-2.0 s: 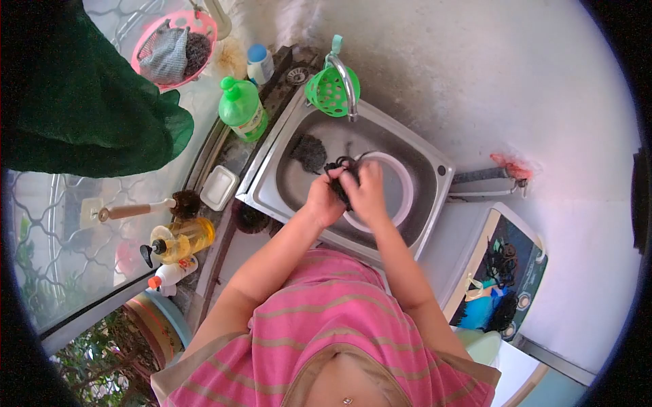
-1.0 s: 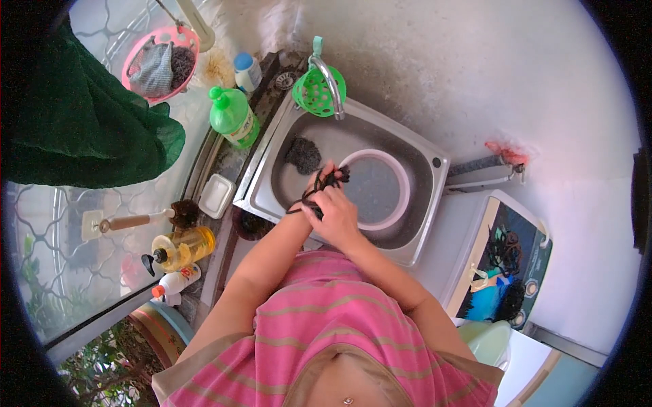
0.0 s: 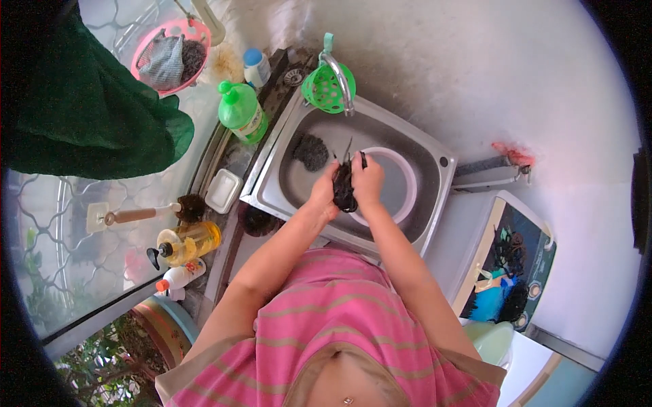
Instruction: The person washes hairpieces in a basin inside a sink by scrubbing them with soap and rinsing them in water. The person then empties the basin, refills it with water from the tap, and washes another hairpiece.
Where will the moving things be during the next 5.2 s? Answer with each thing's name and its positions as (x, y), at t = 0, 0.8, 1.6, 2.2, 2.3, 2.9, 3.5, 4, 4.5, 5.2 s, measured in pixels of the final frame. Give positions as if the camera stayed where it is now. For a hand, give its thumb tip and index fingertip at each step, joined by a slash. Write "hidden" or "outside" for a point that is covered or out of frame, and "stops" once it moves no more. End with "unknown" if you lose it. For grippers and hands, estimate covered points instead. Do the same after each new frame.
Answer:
black stringy hairpiece bundle: (344, 186) (346, 170) (334, 169) (357, 182) (359, 182) (347, 196) (361, 191) (376, 211) (358, 195) (358, 184)
left hand: (335, 161)/(348, 166) (333, 148)/(354, 154) (324, 158)/(332, 168) (348, 165)/(365, 166) (343, 162)/(365, 166) (345, 176)/(359, 180) (357, 180)/(366, 187) (373, 191)/(384, 197) (354, 188)/(359, 194) (346, 175)/(358, 178)
right hand: (355, 153)/(355, 164) (316, 192)/(330, 196) (323, 182)/(327, 188) (369, 146)/(357, 159) (376, 140)/(370, 150) (360, 161)/(359, 171) (352, 195)/(362, 193) (390, 180)/(388, 187) (358, 196)/(359, 199) (349, 183)/(351, 184)

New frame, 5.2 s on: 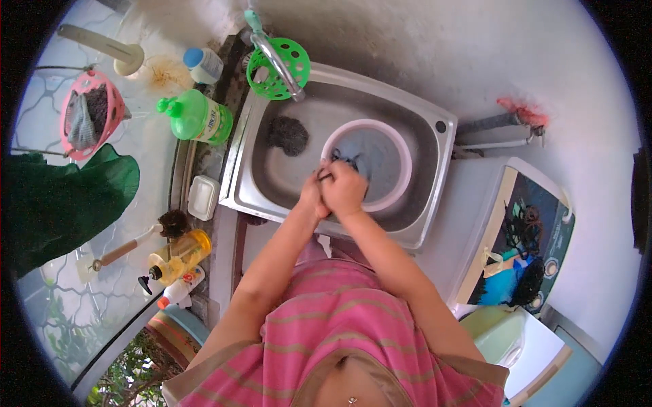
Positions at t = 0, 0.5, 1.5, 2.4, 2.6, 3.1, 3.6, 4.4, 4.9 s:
black stringy hairpiece bundle: (336, 170) (327, 190) (310, 172) (291, 119) (292, 116) (280, 127) (271, 160) (361, 173) (359, 171)
left hand: (323, 161)/(337, 163) (328, 174)/(342, 174) (276, 146)/(310, 142) (289, 95)/(286, 106) (286, 86)/(285, 106) (254, 104)/(265, 84) (276, 148)/(287, 133) (348, 161)/(346, 168) (354, 160)/(358, 169)
right hand: (323, 172)/(328, 172) (329, 144)/(333, 145) (323, 150)/(307, 143) (304, 90)/(276, 100) (306, 82)/(274, 94) (298, 97)/(286, 97) (268, 153)/(274, 147) (379, 164)/(383, 161) (350, 170)/(355, 170)

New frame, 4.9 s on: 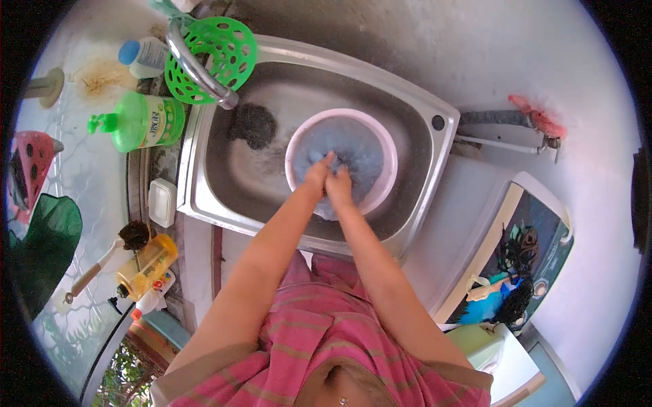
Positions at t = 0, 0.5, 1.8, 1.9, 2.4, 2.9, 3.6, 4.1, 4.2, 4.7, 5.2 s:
black stringy hairpiece bundle: (335, 167) (309, 171) (332, 178) (331, 172) (312, 162) (330, 185) (333, 166) (335, 176) (335, 176) (331, 175) (326, 174)
left hand: (330, 155)/(334, 164) (309, 156)/(321, 165) (319, 166)/(331, 166) (313, 164)/(310, 165) (299, 157)/(315, 155) (320, 166)/(335, 166) (334, 161)/(340, 155) (320, 166)/(331, 169) (327, 170)/(324, 176) (332, 167)/(321, 156) (304, 155)/(326, 154)
right hand: (325, 167)/(331, 164) (302, 178)/(309, 181) (337, 152)/(347, 158) (339, 145)/(354, 142) (303, 167)/(314, 168) (340, 150)/(346, 159) (330, 161)/(341, 167) (337, 160)/(347, 152) (340, 156)/(350, 141) (341, 158)/(348, 154) (296, 203)/(316, 177)

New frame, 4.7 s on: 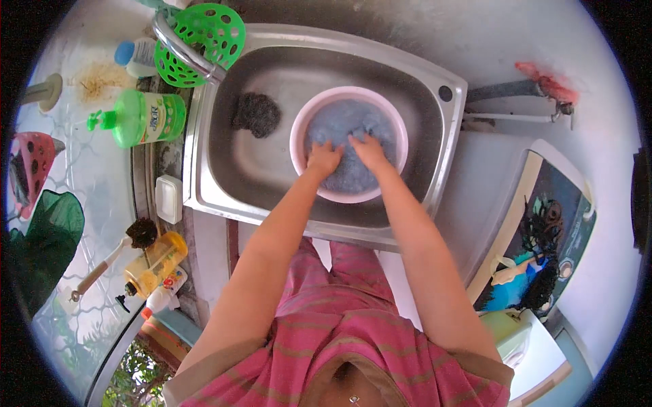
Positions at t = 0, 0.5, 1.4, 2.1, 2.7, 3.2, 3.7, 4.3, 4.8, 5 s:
black stringy hairpiece bundle: (338, 156) (332, 155) (275, 161) (224, 169) (230, 184) (234, 193) (212, 171) (251, 154) (266, 146) (213, 135)
white soap bar: (167, 198) (167, 198) (167, 198) (167, 198) (181, 193) (175, 192) (202, 125) (284, 85) (327, 61) (208, 215)
left hand: (341, 151)/(329, 141) (309, 137)/(332, 135) (266, 145)/(286, 143) (217, 150)/(232, 145) (196, 167)/(222, 168) (203, 163)/(215, 159) (192, 147)/(210, 129) (220, 128)/(258, 105) (217, 132)/(269, 91) (168, 129)/(238, 69)
right hand: (349, 141)/(357, 136) (302, 186)/(322, 157) (257, 166)/(264, 155) (212, 181)/(216, 168) (198, 196)/(178, 190) (181, 194)/(181, 187) (193, 141)/(209, 115) (249, 91)/(293, 49) (301, 74)/(316, 52) (201, 211)/(205, 184)

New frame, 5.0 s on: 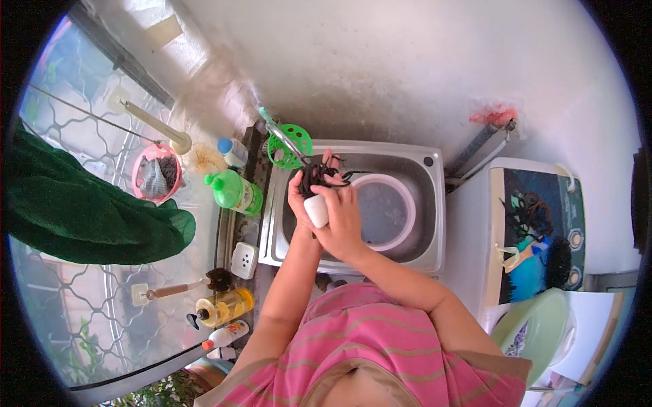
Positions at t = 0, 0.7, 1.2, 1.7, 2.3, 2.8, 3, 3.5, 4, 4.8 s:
black stringy hairpiece bundle: (319, 178) (325, 204) (329, 199) (335, 193) (323, 186) (340, 197) (338, 197) (335, 200) (325, 187) (328, 201)
white soap bar: (316, 211) (326, 175) (329, 168) hidden hidden hidden hidden hidden hidden hidden
left hand: (300, 172)/(328, 152) (321, 185)/(343, 169) (322, 184)/(338, 170) (321, 181)/(330, 177) (314, 181)/(332, 170) (315, 188)/(326, 173) (317, 190)/(331, 180) (314, 187)/(333, 180) (309, 186)/(333, 177) (312, 187)/(330, 184)
right hand: (312, 211)/(320, 192) (319, 179)/(331, 169) (326, 163)/(343, 164) (338, 166)/(347, 167) (321, 191)/(325, 194) (314, 193)/(321, 195) (342, 160)/(345, 167) (345, 165)/(346, 173) (311, 201)/(319, 204) (333, 183)/(339, 190)

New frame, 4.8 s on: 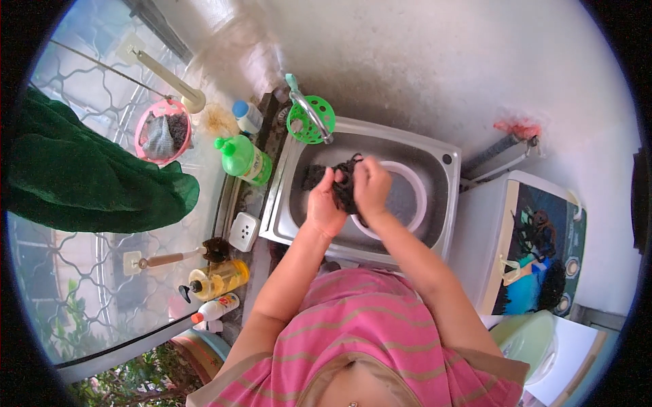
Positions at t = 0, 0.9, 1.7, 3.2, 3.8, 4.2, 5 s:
black stringy hairpiece bundle: (344, 185) (352, 194) (333, 191) (297, 210) (341, 200) (340, 192) (337, 189)
white soap bar: hidden (370, 177) (355, 196) (242, 235) stops
left hand: (329, 167)/(350, 167) (365, 194)/(348, 173) (331, 187)/(329, 177) (293, 198)/(297, 199) (325, 182)/(346, 178) (330, 179)/(344, 175) (319, 174)/(338, 168)
right hand: (352, 166)/(358, 174) (390, 147)/(382, 160) (343, 196)/(342, 185) (327, 195)/(325, 199) (349, 168)/(348, 176) (345, 165)/(349, 172) (355, 162)/(354, 168)

